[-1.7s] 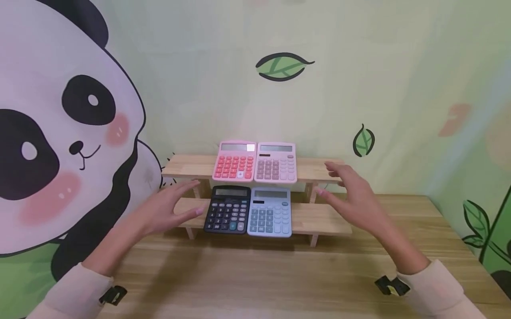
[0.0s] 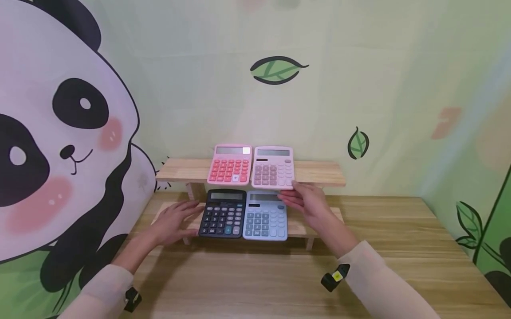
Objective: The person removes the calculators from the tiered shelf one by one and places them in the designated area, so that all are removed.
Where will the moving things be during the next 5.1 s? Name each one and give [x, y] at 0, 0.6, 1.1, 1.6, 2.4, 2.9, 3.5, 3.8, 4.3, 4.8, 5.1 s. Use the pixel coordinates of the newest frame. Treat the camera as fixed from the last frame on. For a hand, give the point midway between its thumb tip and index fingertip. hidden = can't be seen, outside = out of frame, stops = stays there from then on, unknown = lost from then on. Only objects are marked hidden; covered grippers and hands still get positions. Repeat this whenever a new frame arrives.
pale pink calculator: [273, 167] [282, 175] [282, 175] [291, 170] [352, 163] [377, 171] [375, 199] [369, 207] [364, 212] stops
right hand: [285, 180] [294, 185] [292, 179] [304, 177] [359, 170] [380, 177] [378, 201] [374, 210] [371, 212] stops

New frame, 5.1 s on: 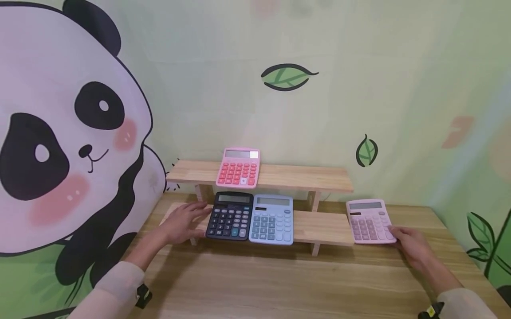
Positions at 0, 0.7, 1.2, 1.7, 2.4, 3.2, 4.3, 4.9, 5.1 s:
right hand: [378, 221] [378, 220] [378, 221] [379, 221] [379, 221] [380, 223] [288, 202] [257, 188] [253, 188]

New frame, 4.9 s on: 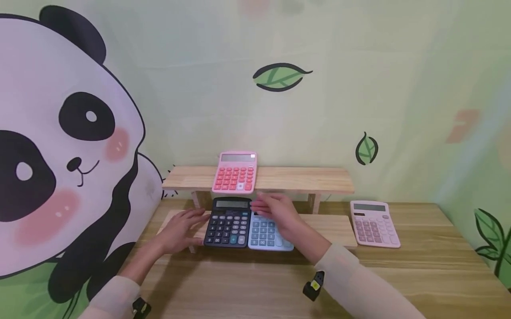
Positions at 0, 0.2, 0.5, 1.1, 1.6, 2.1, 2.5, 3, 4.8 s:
pink calculator with coral keys: [236, 173] [236, 173] [235, 172] [238, 174] [241, 178] [241, 177] [241, 177] [246, 180] [388, 188]
right hand: [255, 192] [251, 192] [247, 187] [248, 188] [252, 192] [253, 185] [252, 185] [258, 188] [391, 197]

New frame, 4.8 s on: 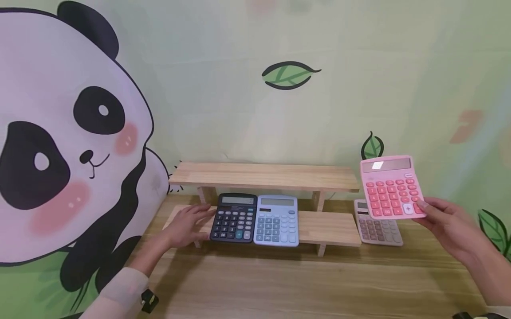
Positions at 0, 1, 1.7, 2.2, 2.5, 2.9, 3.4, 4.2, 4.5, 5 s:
pink calculator with coral keys: [393, 187] [427, 218] [423, 223] stops
right hand: [396, 196] [434, 221] [433, 226] [432, 227] [434, 228] [433, 228] [433, 226] [340, 217] [313, 234] [293, 240]

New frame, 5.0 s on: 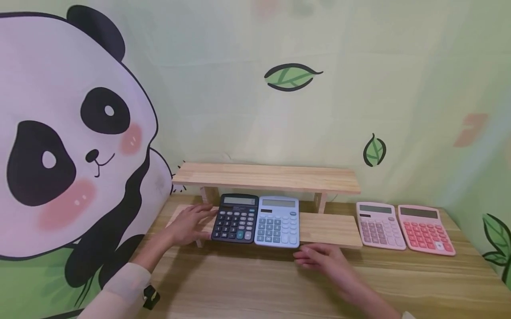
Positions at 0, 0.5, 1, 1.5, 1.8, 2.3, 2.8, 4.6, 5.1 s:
light blue calculator: [278, 222] [277, 222] [279, 224] [283, 230] [283, 231] [283, 231] [286, 237] [404, 237] [401, 255]
right hand: [294, 241] [288, 237] [290, 241] [294, 249] [295, 243] [294, 237] [297, 242] [412, 240] [407, 258]

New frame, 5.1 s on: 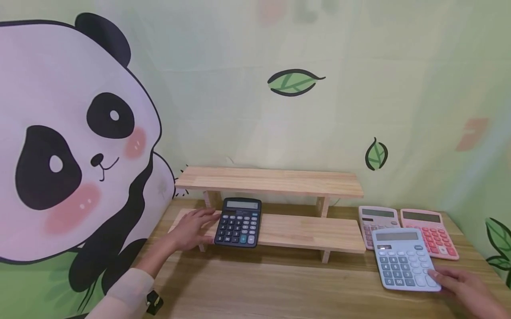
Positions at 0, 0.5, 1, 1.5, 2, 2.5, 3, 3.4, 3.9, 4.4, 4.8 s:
black calculator: [239, 222] [239, 222] [239, 222] [239, 222] [239, 222] [239, 222] [239, 222] [239, 222] [239, 223] [242, 228] [245, 234]
right hand: [411, 262] [405, 265] [408, 268] [408, 270] [403, 260] [344, 234] [276, 242] [255, 239] [248, 237] [251, 246] [255, 251]

